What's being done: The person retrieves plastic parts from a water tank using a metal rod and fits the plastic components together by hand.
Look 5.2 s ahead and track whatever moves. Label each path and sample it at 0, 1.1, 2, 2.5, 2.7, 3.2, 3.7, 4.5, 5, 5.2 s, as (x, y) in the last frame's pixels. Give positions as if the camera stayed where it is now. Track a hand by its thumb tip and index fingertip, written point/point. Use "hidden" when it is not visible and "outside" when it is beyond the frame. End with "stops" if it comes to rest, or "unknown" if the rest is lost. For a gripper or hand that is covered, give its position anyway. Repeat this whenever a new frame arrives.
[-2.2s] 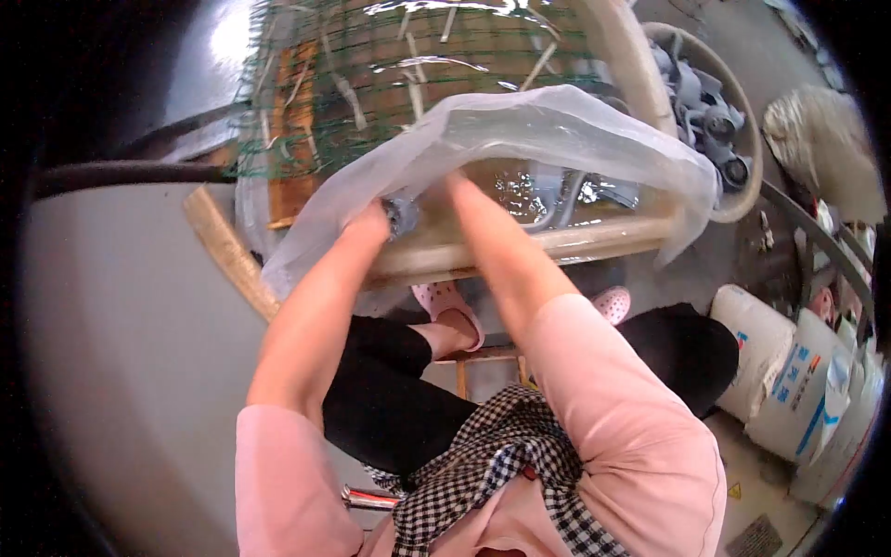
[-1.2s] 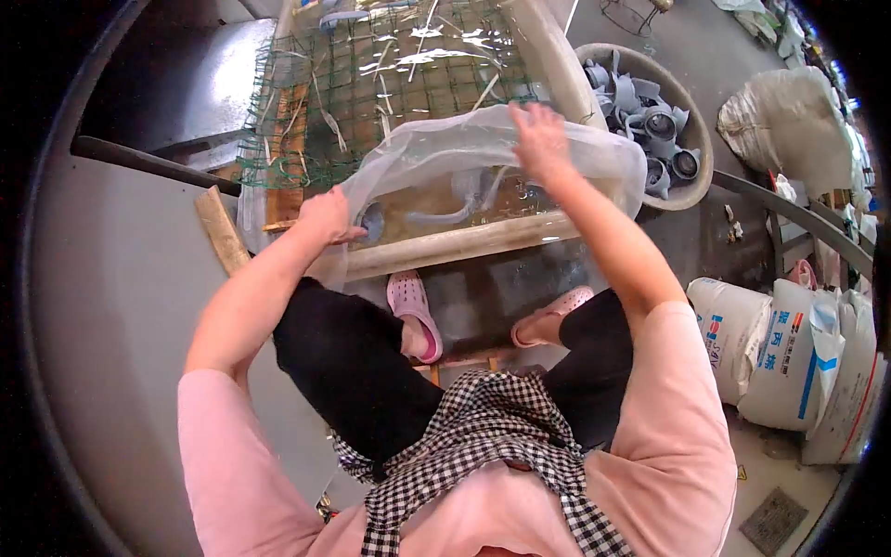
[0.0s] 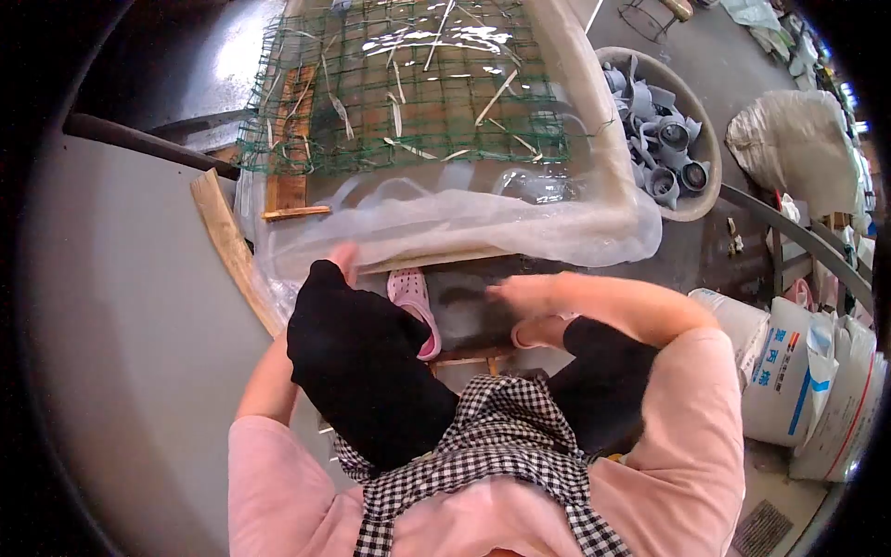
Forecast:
white mesh net: (459, 223) (406, 176) (446, 247) (447, 242) (435, 247) (422, 246) (407, 246) (460, 243) stops
green wire grid: (411, 86) (411, 86) (411, 86) (411, 86) (411, 86) (411, 86) (411, 86) (413, 109) (421, 118) (425, 133)
left hand: (346, 263)/(346, 250) (289, 196)/(288, 187) (374, 302)/(378, 292) (376, 299)/(378, 292) (369, 312)/(371, 307) (290, 223)/(290, 206) (299, 230)/(300, 223) (286, 188)/(285, 202) (295, 214)/(296, 221) (307, 227)/(309, 239)
right hand: (518, 300)/(493, 291) (445, 195)/(441, 173) (522, 264)/(508, 242) (508, 207)/(496, 206) (489, 203)/(473, 194) (446, 202)/(422, 190) (432, 208)/(414, 191) (536, 184)/(514, 138) (565, 200)/(543, 154) (559, 211)/(542, 174)

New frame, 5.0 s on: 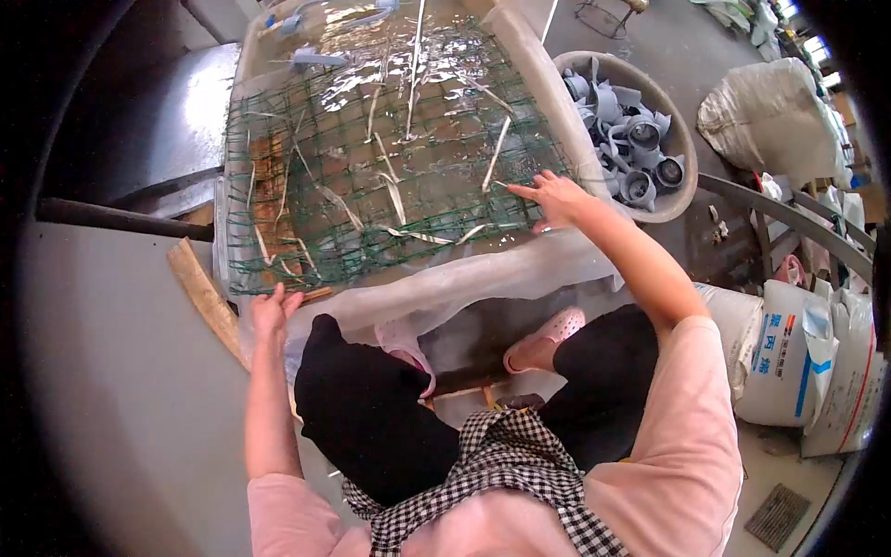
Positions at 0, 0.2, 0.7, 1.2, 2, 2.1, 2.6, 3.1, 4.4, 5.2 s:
green wire grid: (383, 170) (391, 181) (390, 188) (387, 178) (435, 169) (400, 129) stops
left hand: (277, 280)/(279, 286) (291, 290)/(295, 301) (280, 295)/(260, 286) (285, 298)/(260, 274) (398, 136)/(403, 97) (423, 136)/(430, 96) (603, 443)/(528, 301) unknown
right hand: (538, 230)/(510, 186) (534, 241)/(512, 205) (534, 242)/(512, 209) (514, 212)/(509, 171) (555, 89)/(545, 76) (621, 111)/(611, 86) (851, 302)/(854, 278) (860, 270)/(858, 275) (822, 172)/(824, 181) unknown

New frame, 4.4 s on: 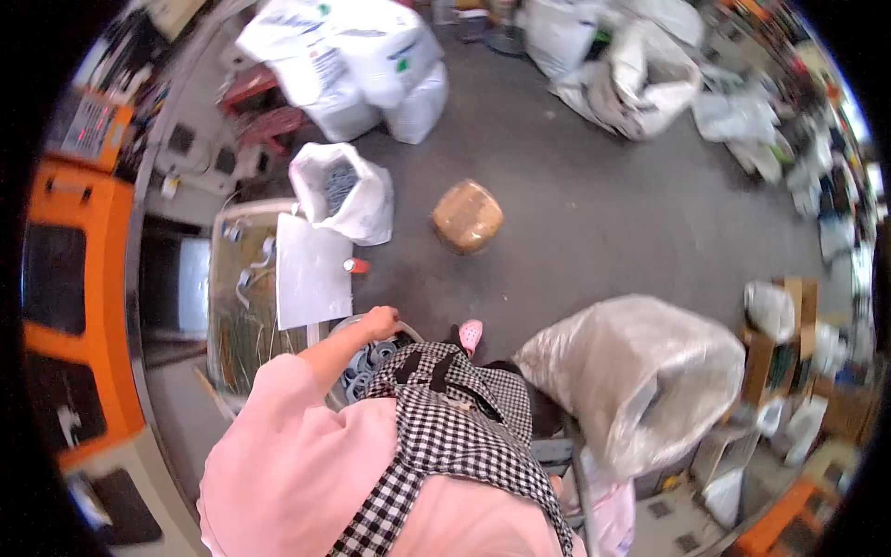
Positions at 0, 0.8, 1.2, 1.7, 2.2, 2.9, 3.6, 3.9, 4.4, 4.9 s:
grey plastic part with curved arm: hidden (267, 246) (267, 246) (267, 246) (267, 246) (267, 246) (277, 240) (281, 240) (275, 288) hidden
grey plastic part with curved arm: (245, 281) (245, 281) (245, 281) (245, 281) (245, 281) (245, 281) (247, 261) (258, 254) (256, 287) (253, 295)
left hand: (401, 330)/(395, 325) (384, 329)/(380, 331) (319, 185)/(315, 196) (389, 186)/(389, 198) (365, 196)/(368, 206) (256, 234)/(261, 247) (272, 235)/(282, 237) (277, 243)/(286, 240) (273, 287)/(279, 286) (289, 245)/(295, 252)
right hand: (531, 479)/(531, 485) (572, 117)/(576, 115) (444, 60)/(441, 56) (372, 43)/(366, 45) (282, 113)/(272, 121) (237, 243)/(229, 248) (242, 260)/(243, 256) (250, 257)/(252, 252) (249, 276)/(243, 279) (246, 243)/(238, 235)

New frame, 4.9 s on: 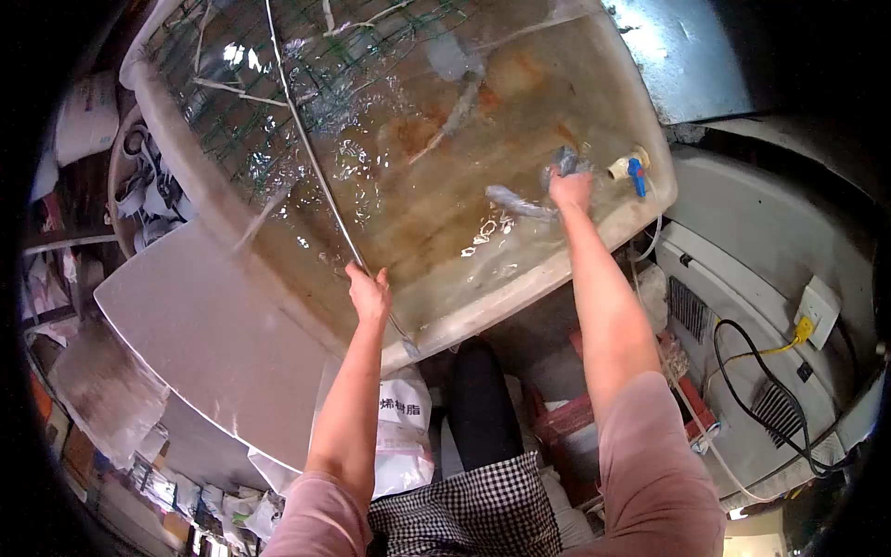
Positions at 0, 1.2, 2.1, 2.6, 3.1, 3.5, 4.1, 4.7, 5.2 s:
long metal rod: (323, 181) (608, 299) (537, 197) (472, 173) (433, 312) (443, 211) (403, 130) (441, 83) (484, 212)
grey plastic part with curved arm: (564, 170) (510, 47) hidden hidden hidden hidden hidden hidden hidden
left hand: (384, 269)/(360, 263) (449, 491)/(438, 478) (422, 490)/(413, 478) (413, 487)/(405, 475) (399, 495)/(392, 484) (386, 492)/(379, 479) (394, 476)/(388, 466) (393, 474)/(388, 467) (392, 484)/(387, 476)
right hand: (550, 168)/(588, 175) (611, 440)/(625, 414) (592, 338)/(599, 309) (534, 284)/(539, 255) (557, 422)/(557, 397) (531, 323)/(534, 294) (475, 245)/(480, 219) (489, 194)/(497, 175) (549, 335)/(555, 307)

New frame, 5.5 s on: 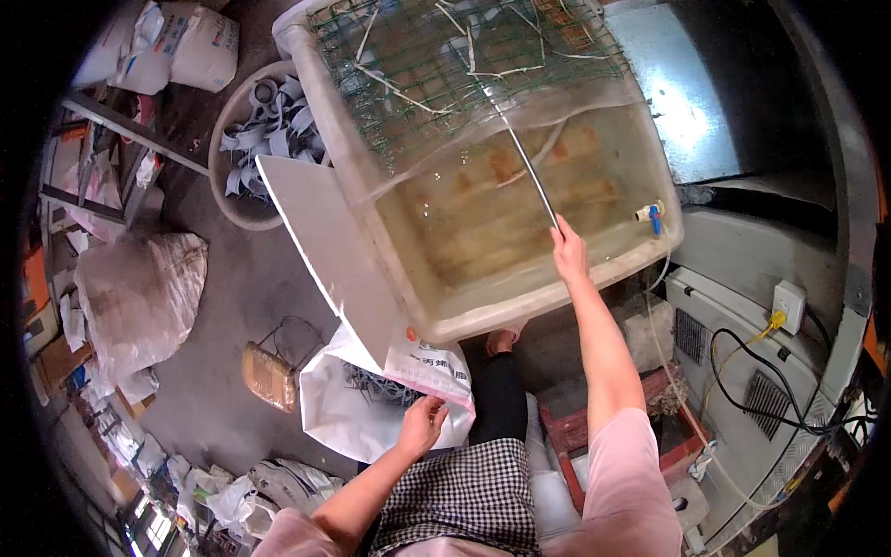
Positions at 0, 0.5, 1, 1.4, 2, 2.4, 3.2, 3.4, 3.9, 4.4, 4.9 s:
long metal rod: (519, 150) (480, 194) (425, 140) (441, 181) (403, 142) (445, 190) (584, 175) (574, 132) (553, 96) (579, 162) (548, 335)
grey plastic part with curved arm: hidden hidden (475, 181) (475, 181) (475, 181) (475, 181) (475, 181) (475, 181) (475, 181) (475, 181) (444, 226)
left hand: (445, 411)/(441, 402) (442, 416)/(437, 410) (431, 409)/(427, 403) (420, 415)/(416, 407) (423, 408)/(420, 402) (432, 405)/(429, 399) (457, 412)/(454, 405) (460, 410)/(455, 404) (476, 391)/(473, 387) (474, 396)/(471, 391) (445, 421)/(441, 415)
right hand: (555, 232)/(557, 219) (555, 270)/(557, 254) (468, 198)/(471, 189) (523, 248)/(525, 235) (454, 195)/(456, 184) (511, 262)/(513, 247) (582, 282)/(587, 272) (576, 223)/(580, 213) (563, 152)/(568, 142) (605, 280)/(609, 264) (619, 422)/(620, 403)

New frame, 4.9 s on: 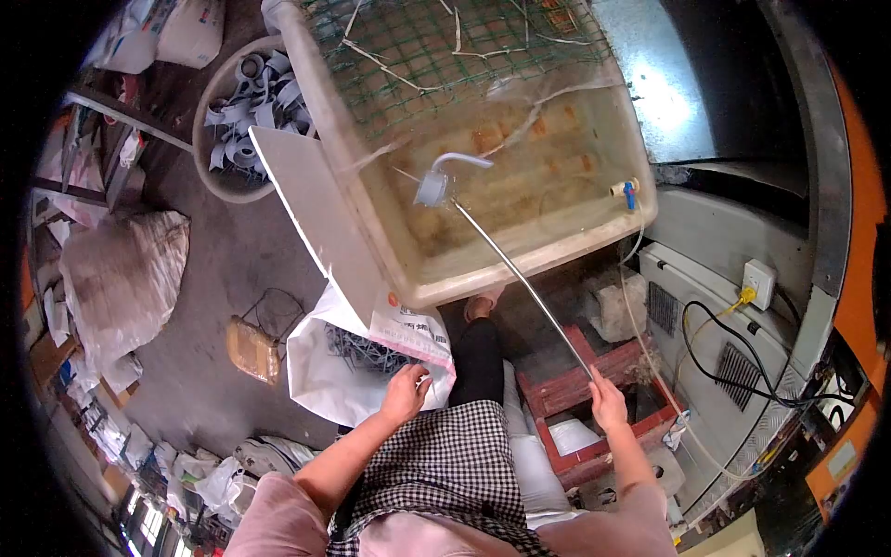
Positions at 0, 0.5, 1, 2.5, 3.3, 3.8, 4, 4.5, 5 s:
long metal rod: (526, 283) (486, 241) (465, 155) (485, 174) (492, 167) (503, 193) stops
grey plastic part with curved arm: (433, 188) (409, 161) hidden hidden hidden hidden hidden hidden hidden
left hand: (428, 380)/(424, 375) (436, 382)/(433, 377) (430, 378)/(427, 372) (433, 375)/(430, 369) (431, 388)/(428, 380) (249, 394)/(243, 379) (187, 372)/(154, 334) (237, 452)/(236, 447) (224, 473)/(220, 473)
right hand: (594, 383)/(594, 365) (533, 310)/(532, 296) (496, 221)/(498, 208) (526, 260)/(529, 244) (515, 287)/(524, 269) (507, 378)/(516, 377) (439, 417)/(461, 401) (373, 451)/(385, 436) (398, 469)/(410, 460)

